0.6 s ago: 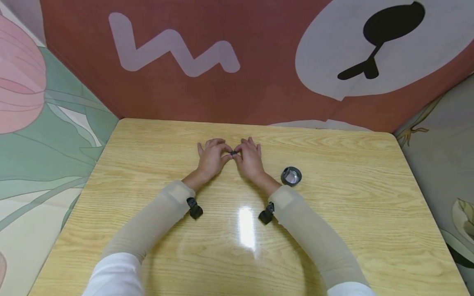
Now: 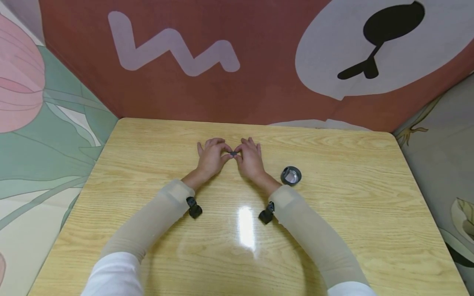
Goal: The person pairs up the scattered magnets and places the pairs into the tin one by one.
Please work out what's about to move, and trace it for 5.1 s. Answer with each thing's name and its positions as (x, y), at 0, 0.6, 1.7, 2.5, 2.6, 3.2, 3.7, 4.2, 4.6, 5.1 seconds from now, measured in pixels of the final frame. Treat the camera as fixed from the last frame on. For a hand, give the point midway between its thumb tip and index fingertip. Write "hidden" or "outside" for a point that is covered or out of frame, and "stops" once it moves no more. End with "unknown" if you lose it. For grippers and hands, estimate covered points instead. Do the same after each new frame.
right hand: (237, 154) (237, 155) (240, 152) (242, 150) (242, 149) (248, 148) (263, 152) unknown

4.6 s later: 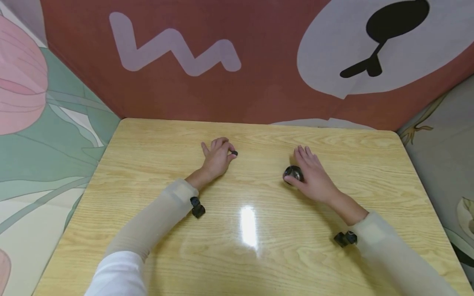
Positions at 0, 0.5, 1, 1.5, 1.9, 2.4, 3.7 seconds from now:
pair of small black magnets: (235, 153) (234, 153) (234, 154) (236, 149) (241, 149) (251, 152) (290, 170)
left hand: (237, 154) (237, 154) (237, 154) (238, 150) (244, 149) (254, 153) (292, 170)

